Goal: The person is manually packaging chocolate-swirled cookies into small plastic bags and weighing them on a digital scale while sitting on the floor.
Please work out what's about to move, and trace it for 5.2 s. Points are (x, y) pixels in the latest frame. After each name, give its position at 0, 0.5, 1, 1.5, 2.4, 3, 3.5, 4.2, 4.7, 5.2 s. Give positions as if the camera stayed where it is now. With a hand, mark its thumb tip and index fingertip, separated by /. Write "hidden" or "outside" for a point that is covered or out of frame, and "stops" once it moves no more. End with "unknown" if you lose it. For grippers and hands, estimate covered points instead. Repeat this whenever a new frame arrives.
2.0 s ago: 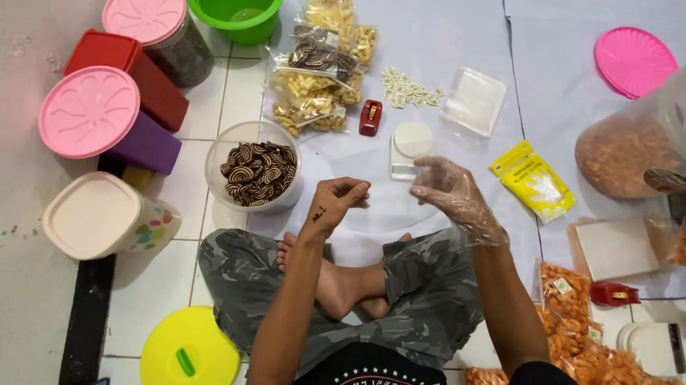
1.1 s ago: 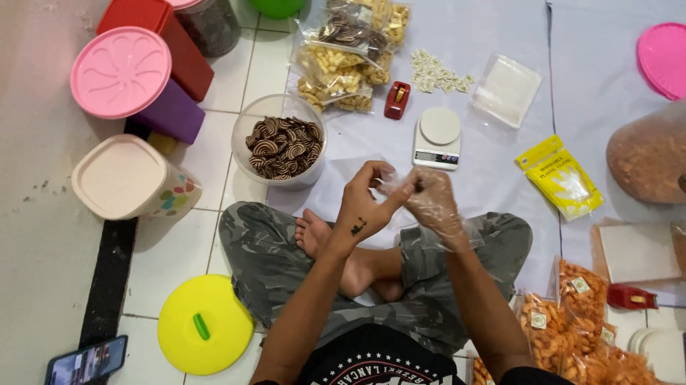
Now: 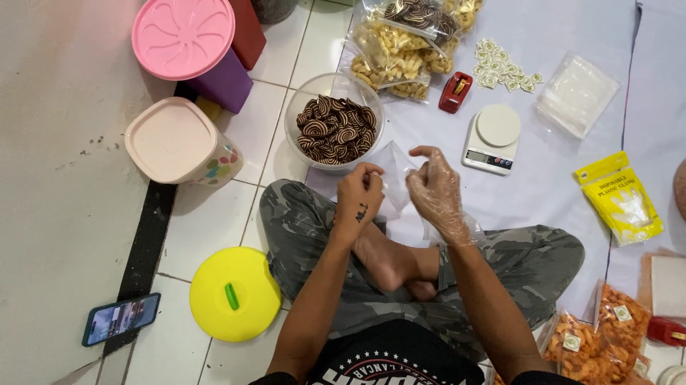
small clear plastic bag: (392, 182) (352, 173) (323, 114) (280, 114) (313, 118) (285, 99) (297, 121) (292, 120) (317, 97) (303, 80)
left hand: (373, 178)/(383, 176) (335, 176)/(332, 158) (321, 101)/(328, 83) (323, 124)/(327, 106) (332, 121)/(330, 93) (291, 83)/(269, 54) (328, 100)/(320, 71) (323, 115)/(315, 87) (304, 91)/(287, 64) (290, 78)/(279, 50)
right hand: (413, 176)/(411, 156) (379, 152)/(375, 127) (336, 155)/(342, 134) (345, 118)/(350, 123) (338, 119)/(337, 120) (309, 140)/(309, 126) (337, 107)/(343, 116) (349, 89)/(348, 97) (341, 75)/(337, 82) (334, 137)/(338, 108)

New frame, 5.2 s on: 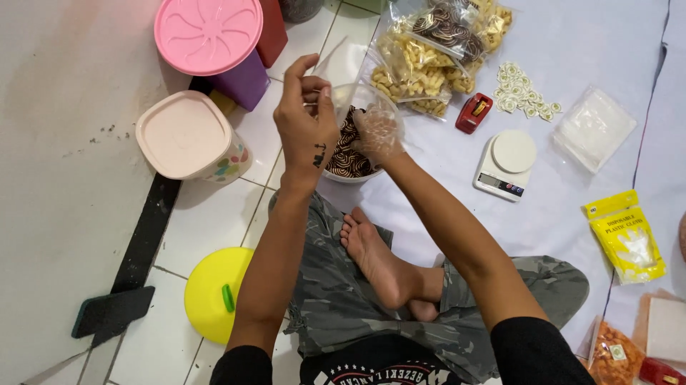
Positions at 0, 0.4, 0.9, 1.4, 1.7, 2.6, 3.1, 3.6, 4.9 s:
small clear plastic bag: (338, 94) (344, 98) (346, 116) (351, 110) (344, 114) (341, 119) (344, 118) (346, 116) (478, 130)
handful of chocolate-swirled cookies: hidden hidden hidden (390, 86) (355, 111) hidden hidden hidden hidden
left hand: (324, 90)/(317, 61) (319, 99)/(315, 69) (324, 114)/(322, 88) (334, 114)/(334, 87) (332, 116)/(329, 87) (301, 112)/(296, 84) (305, 118)/(301, 88) (309, 116)/(303, 87) (458, 96)/(465, 54)
right hand: (351, 146)/(358, 117) (359, 142)/(362, 128) (361, 127)/(367, 128) (394, 79)/(395, 72) (354, 100)/(355, 97) (370, 163)/(368, 154) (366, 170)/(360, 157) (393, 103)/(392, 79) (509, 77)/(516, 121)

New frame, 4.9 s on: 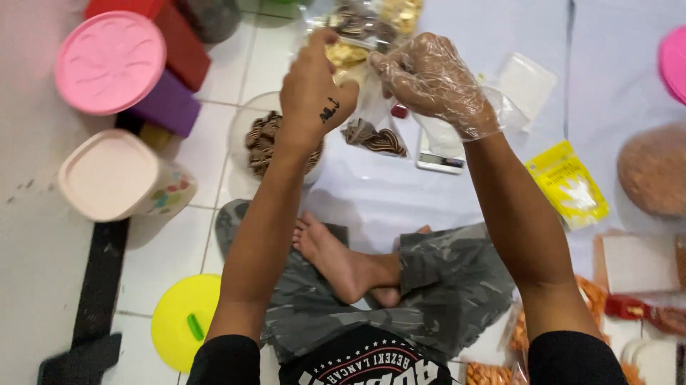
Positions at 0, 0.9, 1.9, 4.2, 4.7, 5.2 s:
small clear plastic bag: (373, 115) (463, 124) (452, 137) (220, 122) (210, 122) (213, 117)
left hand: (341, 88)/(338, 46) (434, 132)/(436, 129) (426, 185)/(407, 162) (165, 93)/(168, 109) (155, 89)/(155, 106) (162, 80)/(162, 98)
right hand: (376, 61)/(396, 100) (485, 136)/(484, 129) (459, 190)/(484, 168) (277, 134)/(276, 121) (256, 125)/(259, 129) (281, 108)/(281, 111)

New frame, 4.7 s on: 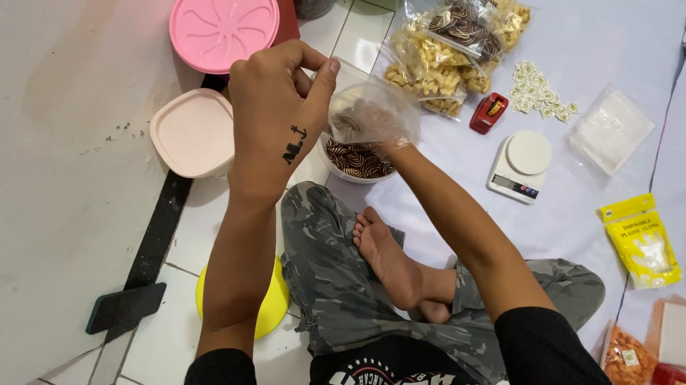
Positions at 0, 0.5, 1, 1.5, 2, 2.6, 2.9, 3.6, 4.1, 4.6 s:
small clear plastic bag: (364, 107) (364, 102) (375, 116) (372, 122) (373, 126) (354, 101) (366, 87) (611, 139) (588, 146) (549, 149)
handful of chocolate-swirled cookies: hidden hidden hidden (413, 81) (387, 97) hidden hidden hidden hidden hidden
left hand: (336, 64)/(328, 81) (339, 55)/(331, 74) (349, 88)/(348, 94) (352, 95)/(345, 105) (367, 86)/(364, 99) (341, 68)/(342, 74) (359, 55)/(360, 62) (533, 111)/(540, 116) (580, 138)/(565, 127) (532, 156)/(530, 151)
right hand: (349, 112)/(348, 116) (383, 100)/(383, 103) (367, 102)/(365, 95) (403, 79)/(402, 73) (371, 88)/(375, 94) (407, 79)/(409, 78) (391, 94)/(380, 104) (662, 127)/(628, 122) (642, 131)/(624, 126) (575, 164)/(574, 156)

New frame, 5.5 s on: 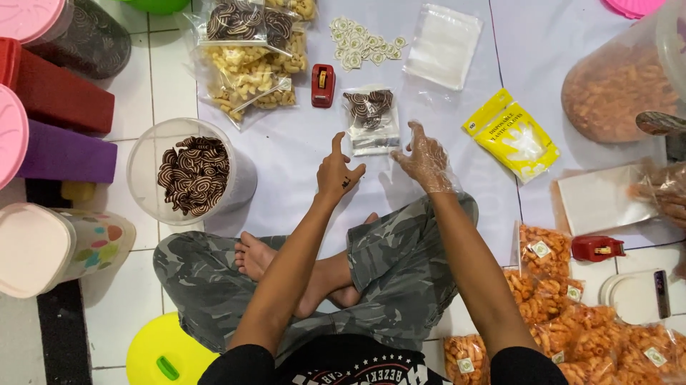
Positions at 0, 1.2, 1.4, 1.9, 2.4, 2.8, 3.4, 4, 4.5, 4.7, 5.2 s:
small clear plastic bag: (371, 118) (301, 160) (273, 176) (175, 190) (136, 211) (274, 148) (364, 113) (366, 105) stops
left hand: (362, 167)/(342, 135) (307, 186)/(312, 165) (267, 197)/(268, 169) (173, 205)/(167, 186) (99, 236)/(131, 206) (240, 147)/(271, 138) (337, 96)/(340, 105) (329, 93)/(317, 98) (322, 104)/(311, 109) stops
right hand: (395, 154)/(410, 125) (352, 143)/(365, 137) (287, 166)/(290, 152) (172, 216)/(169, 203) (170, 162)/(182, 153) (272, 150)/(281, 96) (393, 87)/(393, 89) (401, 83)/(415, 91) (401, 86)/(422, 99) stops

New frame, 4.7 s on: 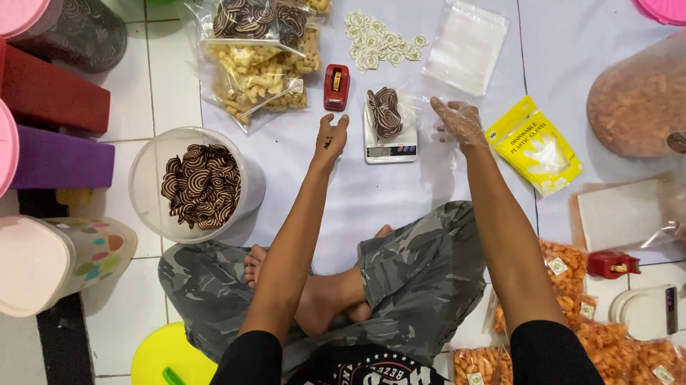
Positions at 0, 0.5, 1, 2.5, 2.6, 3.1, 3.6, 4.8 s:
small clear plastic bag: (391, 113) (391, 113) (391, 113) hidden hidden (293, 200) (300, 189) (380, 114)
small chocolate-swirled cookie piece: hidden hidden hidden hidden hidden (183, 147) (302, 183) hidden
left hand: (346, 115)/(332, 117) (345, 117)/(331, 120) (348, 122)/(334, 124) (301, 206)/(304, 204) (295, 209)/(295, 206) (278, 205)/(277, 188) (292, 199)/(283, 179) (354, 108)/(360, 111)
right hand: (429, 95)/(449, 107) (427, 95)/(448, 106) (432, 95)/(434, 97) (205, 160)/(213, 150) (203, 150)/(201, 141) (192, 155)/(209, 152) (303, 189)/(315, 181) (419, 101)/(411, 101)

